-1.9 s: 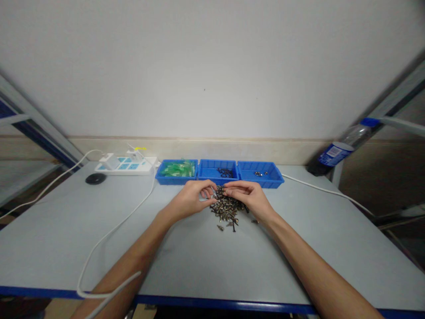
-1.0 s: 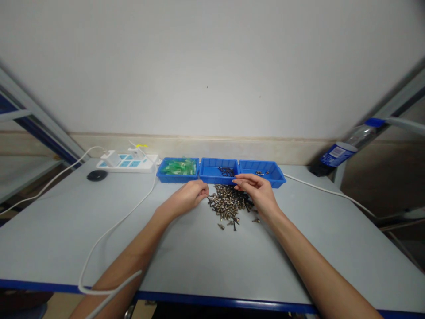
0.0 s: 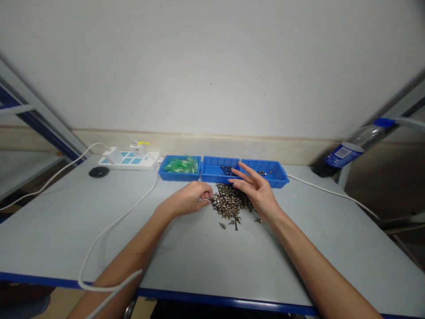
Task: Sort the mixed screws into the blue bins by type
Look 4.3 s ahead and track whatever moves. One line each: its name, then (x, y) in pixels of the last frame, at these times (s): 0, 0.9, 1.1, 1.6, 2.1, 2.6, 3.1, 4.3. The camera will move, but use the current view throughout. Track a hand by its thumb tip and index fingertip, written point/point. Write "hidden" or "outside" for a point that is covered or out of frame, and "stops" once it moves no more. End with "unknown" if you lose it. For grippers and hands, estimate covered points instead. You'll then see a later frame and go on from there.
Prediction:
black screw: (212, 199) (223, 189) (228, 189) hidden hidden hidden hidden hidden
left hand: (208, 201)/(211, 201) (221, 189)/(220, 190) (221, 195)/(219, 193) (209, 196)/(209, 199) (214, 191)/(212, 193) (221, 194)/(219, 190) (208, 201)/(208, 197) (219, 193)/(219, 193)
right hand: (236, 183)/(238, 162) (227, 194)/(224, 188) (230, 189)/(227, 185) (236, 182)/(235, 167) (236, 183)/(234, 171) (225, 197)/(223, 191) (229, 186)/(230, 169) (224, 196)/(222, 190)

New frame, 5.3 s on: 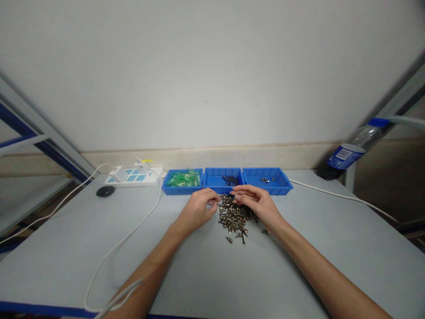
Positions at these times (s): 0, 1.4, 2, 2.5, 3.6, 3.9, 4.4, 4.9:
black screw: hidden hidden hidden hidden (223, 202) (228, 196) (228, 196) hidden
left hand: (215, 203)/(221, 205) (215, 204)/(219, 204) (212, 200)/(215, 202) (216, 215)/(212, 210) (223, 203)/(224, 204) (229, 196)/(225, 195) (228, 196)/(227, 197) (217, 210)/(219, 212)
right hand: (235, 198)/(232, 190) (237, 182)/(235, 177) (240, 187)/(237, 186) (241, 187)/(238, 186) (237, 193)/(235, 190) (229, 202)/(228, 195) (230, 197)/(228, 192) (243, 188)/(240, 181)

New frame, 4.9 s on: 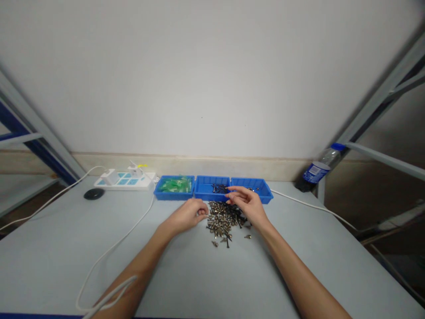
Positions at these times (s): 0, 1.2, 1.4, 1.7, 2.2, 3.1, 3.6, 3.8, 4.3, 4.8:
bunch of black screws: (220, 188) (220, 188) (220, 188) (220, 188) (220, 188) (218, 188) (208, 191) (209, 189) (212, 194) (211, 193)
silver screw: hidden (216, 206) (238, 189) hidden hidden hidden hidden hidden hidden hidden
left hand: (206, 216)/(207, 218) (211, 210)/(214, 209) (209, 207)/(212, 207) (204, 198)/(207, 199) (204, 199)/(208, 200) (197, 196)/(201, 194) (198, 198)/(200, 198) (197, 201)/(199, 202) stops
right hand: (230, 195)/(228, 189) (217, 208)/(218, 204) (237, 189)/(240, 187) (230, 185)/(227, 182) (221, 185)/(219, 184) (223, 190)/(217, 187) (212, 193)/(205, 198) (213, 190)/(202, 193) (217, 196)/(208, 200) (214, 195)/(208, 197)

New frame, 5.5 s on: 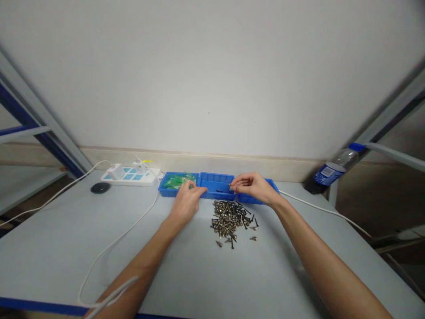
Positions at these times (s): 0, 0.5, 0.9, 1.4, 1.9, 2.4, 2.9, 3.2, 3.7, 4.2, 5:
silver screw: (253, 238) (253, 238) (253, 238) (253, 238) (253, 238) (253, 238) (253, 238) (253, 239) (237, 211) (231, 212) hidden
silver screw: hidden hidden hidden hidden (252, 224) (234, 212) (255, 193) hidden hidden hidden hidden
left hand: (197, 194)/(208, 190) (206, 195)/(208, 194) (215, 202)/(221, 199) (212, 210)/(224, 210) unknown
right hand: (232, 190)/(230, 187) (252, 186)/(252, 188) (259, 220)/(252, 213) (247, 217)/(239, 212) (260, 228)/(255, 228) (238, 213)/(237, 214) (255, 196)/(257, 196) (256, 240)/(252, 230) (240, 215)/(241, 212) (235, 214)/(234, 212) (255, 222)/(252, 220)

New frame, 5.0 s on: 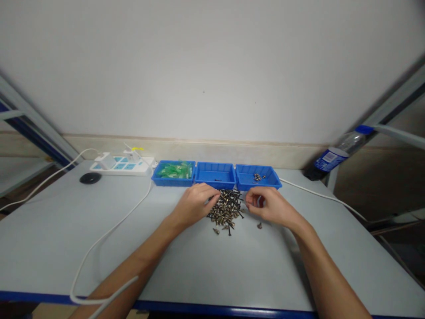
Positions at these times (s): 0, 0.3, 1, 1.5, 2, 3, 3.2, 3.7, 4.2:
silver screw: (260, 226) (261, 226) (255, 179) hidden hidden hidden hidden hidden hidden
silver screw: hidden hidden hidden (244, 210) (234, 201) hidden hidden hidden hidden
left hand: (219, 196)/(221, 196) (219, 196)/(221, 198) (222, 201)/(227, 199) (221, 202)/(225, 203) (228, 205)/(234, 202) (205, 192)/(207, 193) (212, 189)/(211, 186) (217, 188)/(214, 186) (219, 189)/(217, 190)
right hand: (252, 209)/(249, 207) (269, 231)/(261, 224) (254, 182)/(263, 186) (247, 213)/(249, 210) (241, 204)/(251, 200) (247, 184)/(244, 180) (228, 187)/(224, 185) (222, 196)/(220, 188) (221, 192)/(222, 190)

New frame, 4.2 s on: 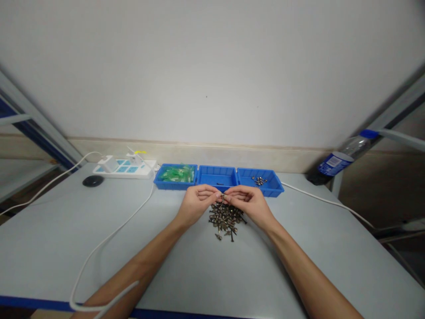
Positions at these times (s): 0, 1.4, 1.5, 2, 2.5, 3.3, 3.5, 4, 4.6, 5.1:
silver screw: hidden (221, 197) (222, 197) (245, 181) (245, 182) (244, 184) (244, 184) (244, 184) hidden hidden
left hand: (222, 194)/(220, 194) (219, 197)/(215, 193) (219, 198)/(216, 195) (211, 200)/(216, 201) (209, 199)/(212, 200) (219, 197)/(216, 191) (221, 199)/(217, 193) (221, 198)/(220, 198) (212, 200)/(217, 203) (209, 199)/(211, 200)
right hand: (225, 197)/(225, 194) (223, 202)/(220, 196) (223, 202)/(222, 196) (243, 180)/(248, 178) (251, 178)/(252, 174) (223, 199)/(221, 195) (222, 202)/(221, 197) (225, 200)/(223, 196) (247, 178)/(252, 175) (243, 181)/(243, 178)

